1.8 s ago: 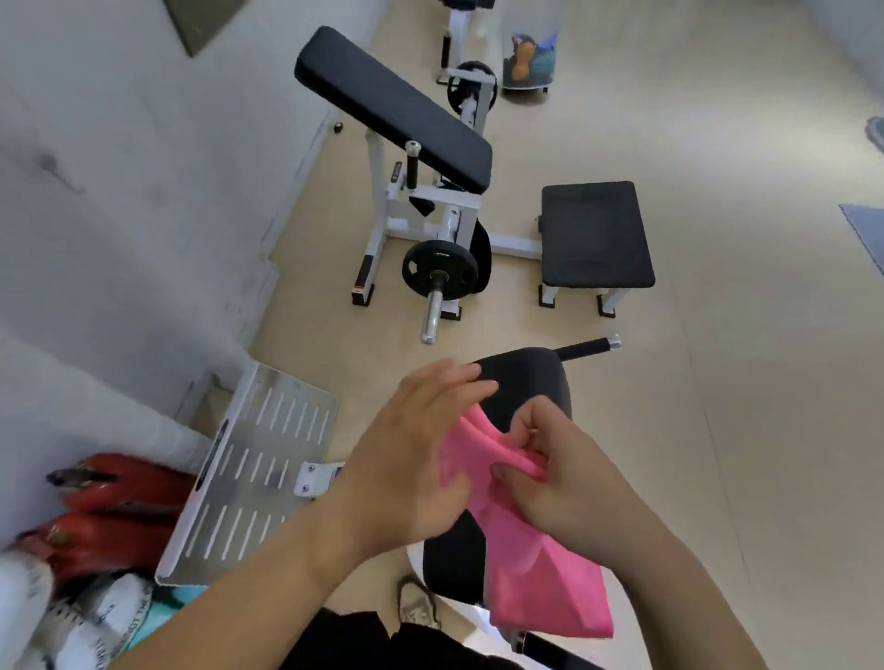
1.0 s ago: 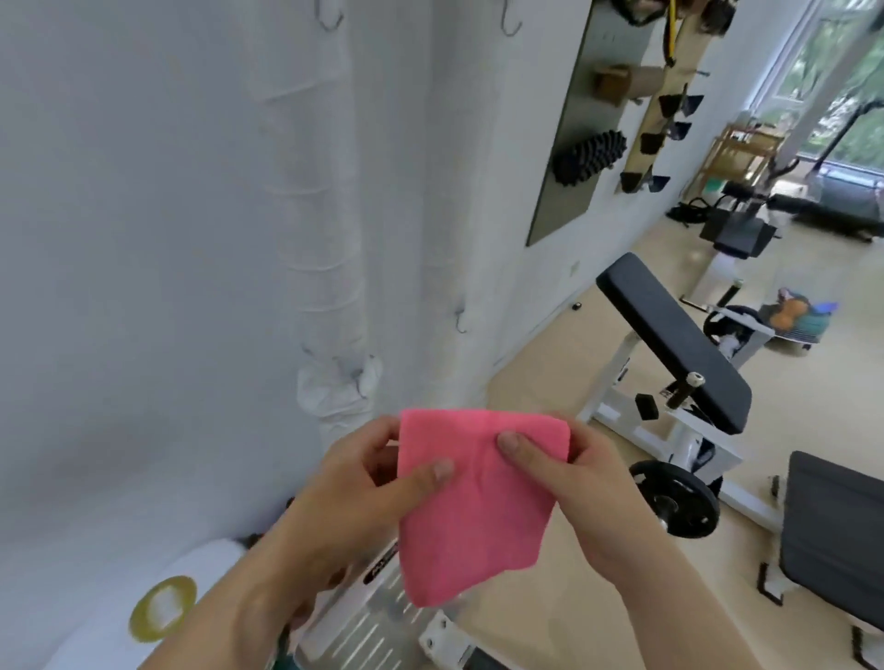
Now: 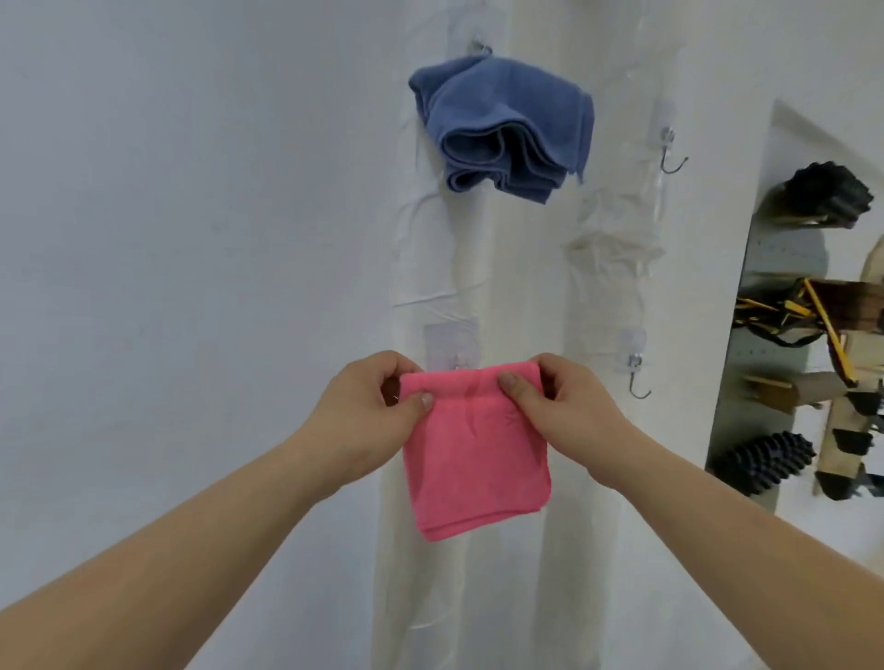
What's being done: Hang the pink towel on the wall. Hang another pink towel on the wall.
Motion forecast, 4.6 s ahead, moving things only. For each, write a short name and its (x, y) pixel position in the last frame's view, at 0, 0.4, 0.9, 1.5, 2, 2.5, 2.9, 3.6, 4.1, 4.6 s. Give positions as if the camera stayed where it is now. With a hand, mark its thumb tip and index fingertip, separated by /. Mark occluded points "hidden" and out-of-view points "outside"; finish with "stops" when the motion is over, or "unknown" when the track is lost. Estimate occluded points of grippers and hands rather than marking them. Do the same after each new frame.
pink towel: (475, 450) (479, 475) (497, 480) (481, 485) (477, 479) (479, 469) (470, 467) hidden hidden hidden
left hand: (424, 397)/(425, 394) (429, 432)/(420, 431) (472, 421)/(472, 417) (457, 438)/(472, 415) (454, 452)/(464, 429) (449, 425)/(453, 416) (411, 469)/(422, 469) unknown
right hand: (503, 373)/(516, 395) (477, 421)/(473, 453) (488, 421)/(470, 424) (473, 451)/(467, 438) (481, 451)/(465, 422) (490, 423)/(475, 385) (511, 443)/(501, 426) unknown

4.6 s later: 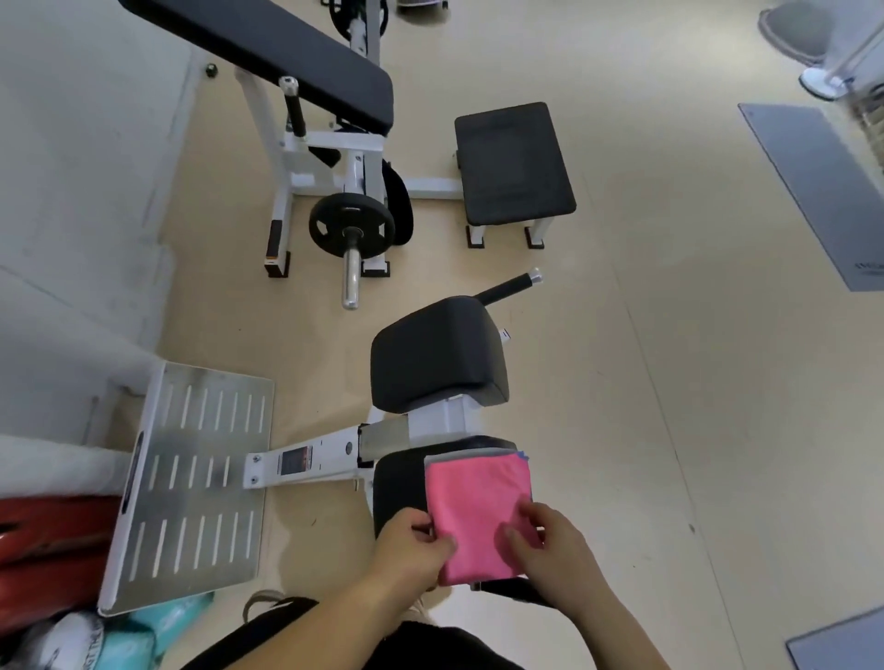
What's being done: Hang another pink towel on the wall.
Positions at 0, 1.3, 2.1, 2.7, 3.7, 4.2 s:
pink towel: (478, 515) (93, 411) outside hidden hidden hidden
left hand: (453, 539)/(443, 531) (103, 446)/(83, 442) outside unknown
right hand: (504, 528)/(519, 502) (183, 389)/(165, 357) outside unknown

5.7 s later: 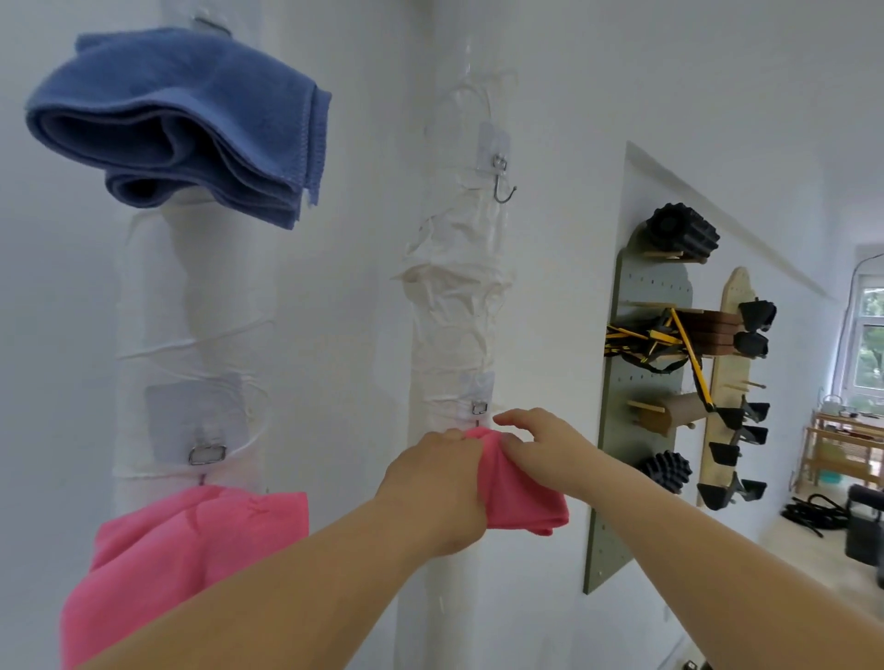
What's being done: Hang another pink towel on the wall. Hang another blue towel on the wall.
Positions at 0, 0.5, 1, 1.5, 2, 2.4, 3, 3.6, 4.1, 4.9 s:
left hand: (477, 488)/(489, 458) outside/(562, 662) unknown
right hand: (505, 435)/(491, 418) (572, 637)/(558, 616) unknown

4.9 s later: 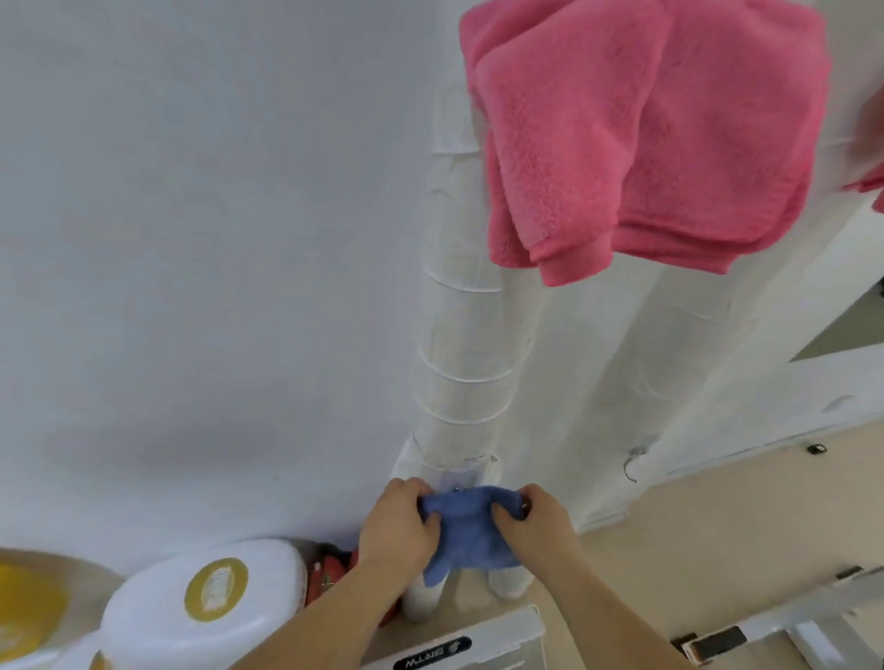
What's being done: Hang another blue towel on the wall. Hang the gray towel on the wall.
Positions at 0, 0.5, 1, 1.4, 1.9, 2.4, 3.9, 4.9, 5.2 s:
blue towel: (470, 529) (466, 549) (476, 545) (474, 550) (473, 554) (469, 545) (468, 534) stops
left hand: (431, 509)/(430, 508) (431, 519)/(429, 525) (460, 545)/(455, 517) (447, 535)/(457, 516) (453, 535)/(457, 520) (447, 528)/(454, 540) (462, 639)/(461, 667) unknown
right hand: (498, 505)/(510, 511) (485, 516)/(501, 518) (474, 533)/(480, 517) (468, 530)/(477, 529) (475, 533)/(466, 517) (469, 533)/(462, 509) (534, 611)/(529, 595) unknown

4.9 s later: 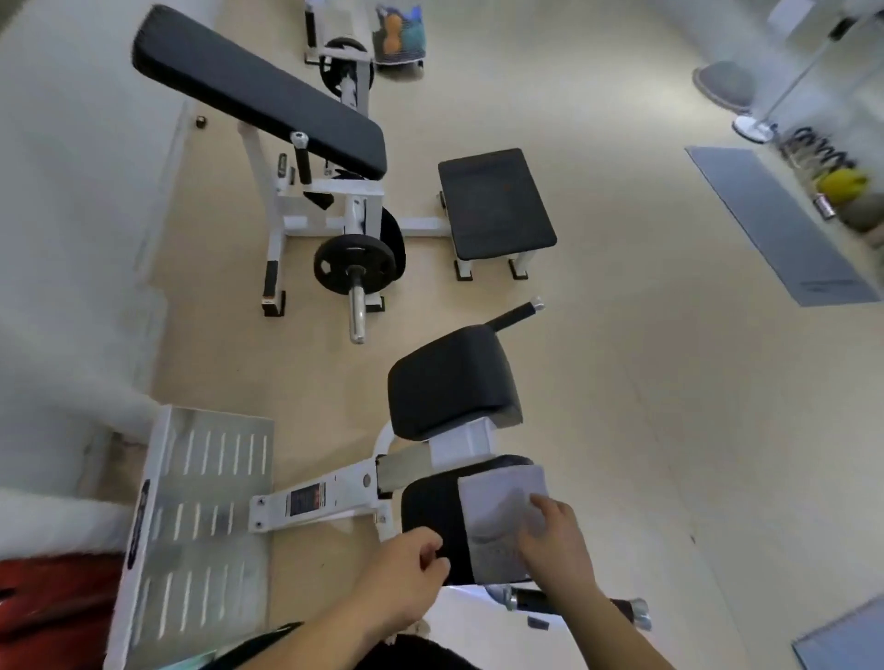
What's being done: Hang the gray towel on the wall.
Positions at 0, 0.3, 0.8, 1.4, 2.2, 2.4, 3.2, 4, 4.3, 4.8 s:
gray towel: (500, 521) (508, 515) (502, 503) (87, 515) outside outside outside outside outside outside
left hand: (447, 554)/(448, 543) (475, 544)/(477, 542) (486, 524)/(482, 519) (45, 530)/(41, 515) outside outside outside outside outside outside
right hand: (526, 524)/(526, 500) (523, 539)/(525, 511) (520, 497)/(529, 463) (99, 499)/(117, 468) outside outside outside outside outside outside

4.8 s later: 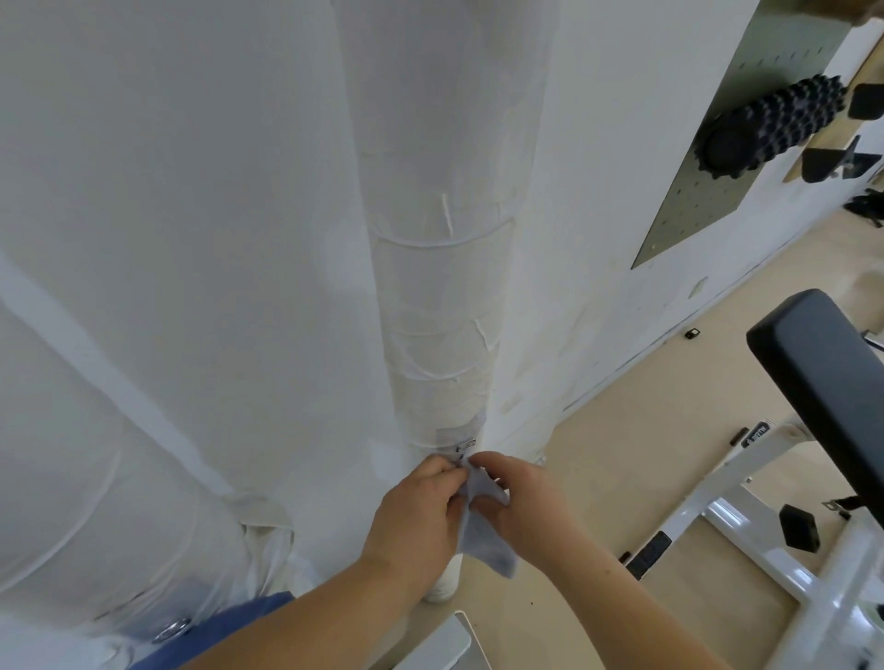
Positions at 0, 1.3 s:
left hand: (460, 489)/(479, 474) (420, 529)/(436, 491)
right hand: (482, 495)/(465, 457) (501, 487)/(491, 456)

